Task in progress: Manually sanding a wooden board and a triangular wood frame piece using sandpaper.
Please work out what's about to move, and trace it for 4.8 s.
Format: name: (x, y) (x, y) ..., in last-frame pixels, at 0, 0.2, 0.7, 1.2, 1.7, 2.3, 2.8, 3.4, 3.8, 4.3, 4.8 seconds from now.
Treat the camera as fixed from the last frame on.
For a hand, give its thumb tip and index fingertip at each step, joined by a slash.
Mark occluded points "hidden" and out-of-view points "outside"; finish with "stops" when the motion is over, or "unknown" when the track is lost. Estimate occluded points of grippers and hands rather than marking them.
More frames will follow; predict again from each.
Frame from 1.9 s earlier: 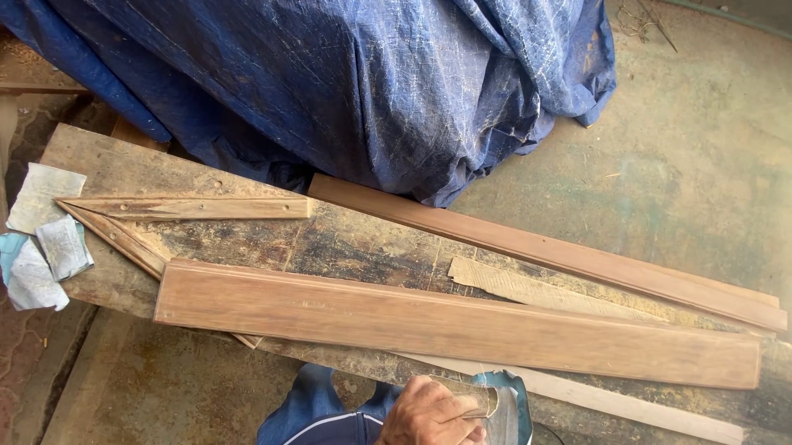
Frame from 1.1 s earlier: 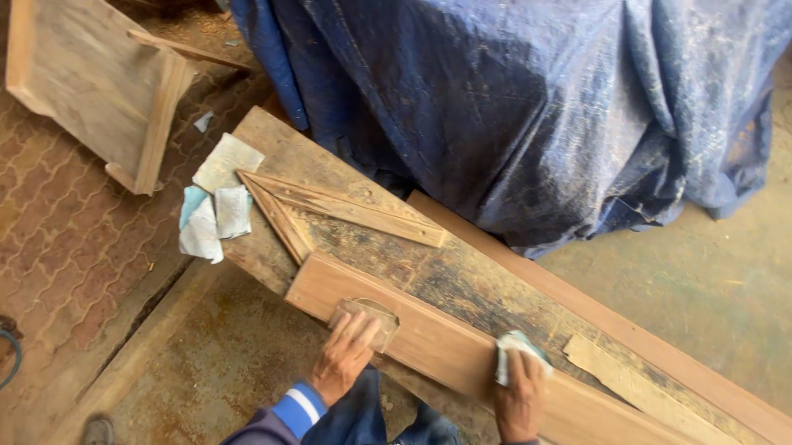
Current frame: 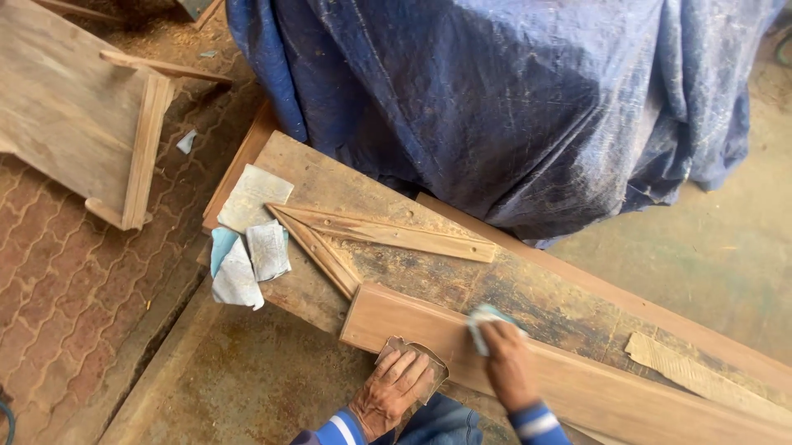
folded blue-white sandpaper: (490, 325) (389, 289) (565, 336) (715, 393) (755, 413) (671, 372) (683, 375) (759, 403) (773, 410) outside outside
frayed brown sandpaper piece: (413, 366) (421, 363) (439, 356) (485, 353) (492, 363) (486, 350) (557, 384) (586, 390) (589, 398) (587, 399) (599, 402)
left hand: (412, 392)/(429, 370) (400, 396)/(416, 377) (442, 376)/(461, 355) (499, 376)/(512, 344) (506, 385)/(522, 355) (501, 374)/(518, 345) (572, 407)/(588, 380) (598, 404)/(607, 378) (601, 409)/(612, 384) (600, 407)/(609, 382) (616, 412)/(623, 387)
right hand: (476, 343)/(466, 321) (390, 312)/(384, 301) (559, 355)/(558, 337) (686, 404)/(688, 387) (740, 424)/(735, 408) (668, 386)/(668, 369) (681, 394)/(684, 378) (761, 418)/(762, 404) (771, 422)/(774, 410) outside outside

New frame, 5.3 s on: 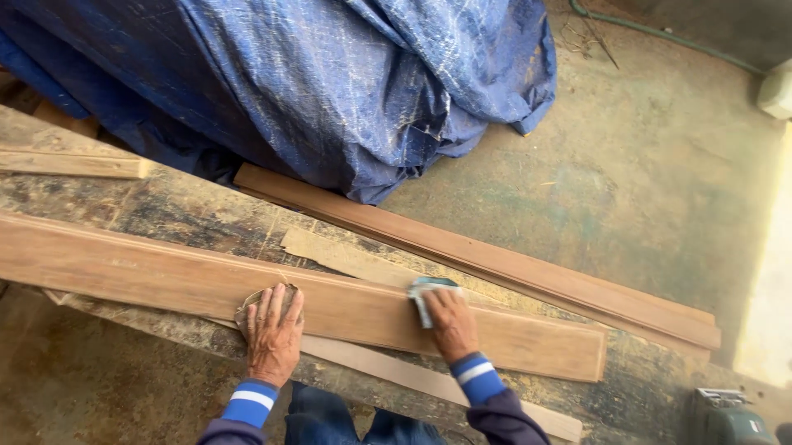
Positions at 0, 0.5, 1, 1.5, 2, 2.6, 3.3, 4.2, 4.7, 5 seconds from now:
folded blue-white sandpaper: (432, 297) (533, 353) (494, 351) (568, 359) (554, 362) (584, 359) (512, 331) (593, 332) (600, 329) (441, 343)
frayed brown sandpaper piece: (269, 309) (269, 300) (267, 302) (268, 304) (293, 291) (286, 283) (279, 275) (274, 279) (276, 278) (282, 282)
left hand: (302, 322)/(300, 293) (302, 317)/(301, 287) (300, 316)/(299, 288) (295, 316)/(298, 288) (302, 319)/(327, 305) unknown
right hand: (437, 313)/(427, 295) (526, 360)/(526, 348) (476, 361)/(473, 347) (550, 368)/(555, 353) (535, 372)/(541, 355) (565, 360)/(565, 356) (499, 331)/(504, 328) (568, 326)/(573, 329) (564, 320)/(570, 322) (436, 350)/(443, 338)

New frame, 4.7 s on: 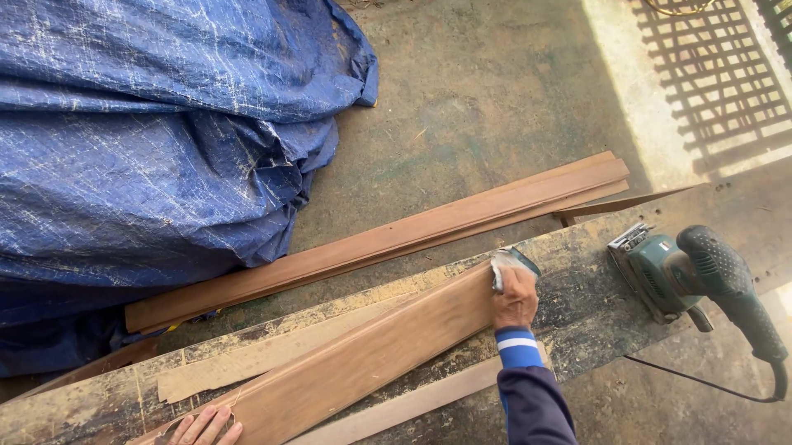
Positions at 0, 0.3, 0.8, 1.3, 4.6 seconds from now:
folded blue-white sandpaper: (512, 265) (386, 379) (358, 393) (356, 388) (498, 289)
frayed brown sandpaper piece: (198, 428) (199, 434) (192, 435) (189, 442) outside
left hand: outside/(238, 423) outside/(240, 427) outside/(238, 427) outside/(235, 429) outside
right hand: (481, 277)/(487, 274) (386, 388)/(385, 373) (358, 399)/(360, 386) (349, 400)/(353, 388) (481, 292)/(491, 291)

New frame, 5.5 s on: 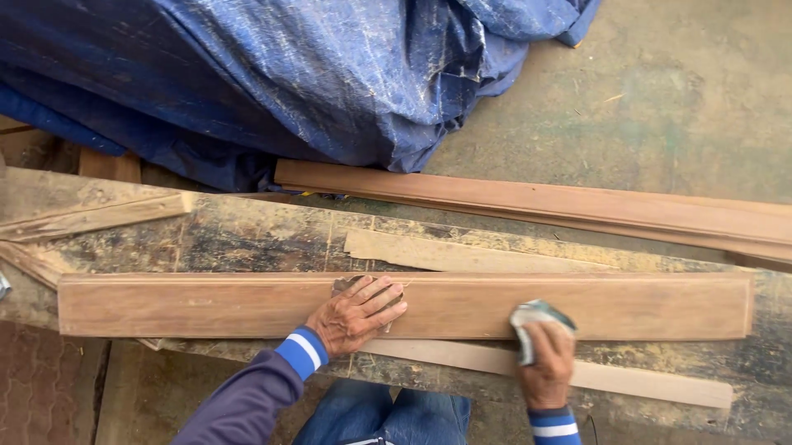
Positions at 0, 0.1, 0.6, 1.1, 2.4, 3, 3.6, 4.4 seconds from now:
folded blue-white sandpaper: (540, 324) (452, 326) (389, 336) (395, 328) (324, 322) (321, 321) (408, 332) (599, 307)
frayed brown sandpaper piece: (365, 295) (354, 294) (232, 282) (228, 282) (218, 278) (215, 280) (212, 278) (270, 288)
left hand: (380, 325)/(404, 301) (371, 323)/(392, 301) (264, 299)/(267, 270) (261, 296)/(262, 270) (254, 296)/(256, 266) (249, 298)/(253, 268) (249, 297)/(252, 268) (290, 298)/(294, 272)
right hand: (524, 335)/(527, 323) (440, 345)/(437, 327) (390, 354)/(375, 338) (393, 349)/(382, 332) (320, 345)/(302, 324) (324, 340)/(306, 326) (402, 347)/(396, 334) (588, 314)/(587, 300)

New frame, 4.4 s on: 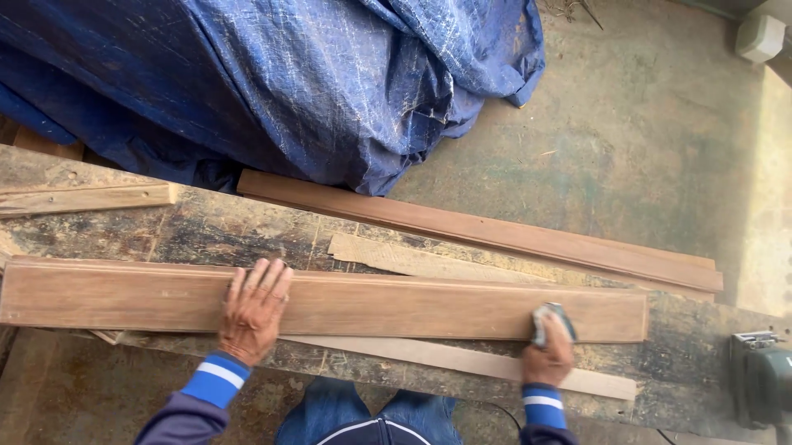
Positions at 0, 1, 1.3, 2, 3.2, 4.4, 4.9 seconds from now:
folded blue-white sandpaper: (552, 321) (538, 333) (490, 330) (519, 339) (632, 355) hidden (400, 261)
frayed brown sandpaper piece: (260, 284) (342, 300) (341, 294) (341, 293) (334, 300) (272, 283) (121, 231)
left hand: (278, 296)/(286, 270) (371, 296)/(364, 270) (368, 294)/(362, 269) (369, 291)/(363, 266) (363, 296)/(358, 271) (288, 276)/(282, 248) (163, 235)/(158, 213)
right hand: (543, 327)/(543, 314) (538, 353)/(528, 337) (489, 347)/(478, 334) (520, 360)/(511, 344) (629, 367)/(620, 350) unknown

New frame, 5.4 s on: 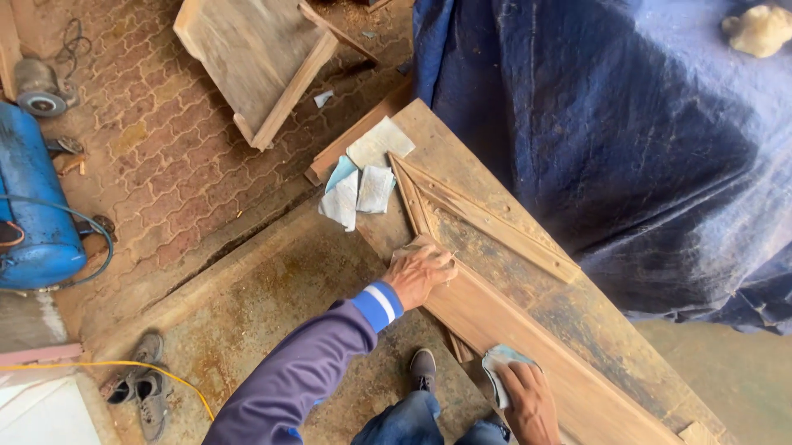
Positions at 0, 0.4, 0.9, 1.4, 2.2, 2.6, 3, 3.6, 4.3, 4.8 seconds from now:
folded blue-white sandpaper: (505, 368) (422, 307) (370, 269) (367, 272) (496, 374) (504, 387) outside outside outside outside
frayed brown sandpaper piece: (422, 257) (416, 259) (411, 256) (412, 258) (410, 250) (411, 250) (419, 262) (568, 441) (487, 341) (479, 334)
left hand: (427, 277)/(454, 270) (424, 273)/(448, 273) (420, 273)/(445, 271) (424, 274)/(445, 273) (421, 266)/(440, 269) (416, 265)/(436, 266) (424, 276)/(440, 264) outside/(593, 435) (507, 355)/(534, 339) (497, 350)/(526, 335)
right hand: (492, 382)/(493, 360) (406, 322)/(401, 308) (375, 297)/(377, 289) (371, 305)/(369, 292) (496, 395)/(490, 369) (496, 399)/(493, 374) outside outside outside outside

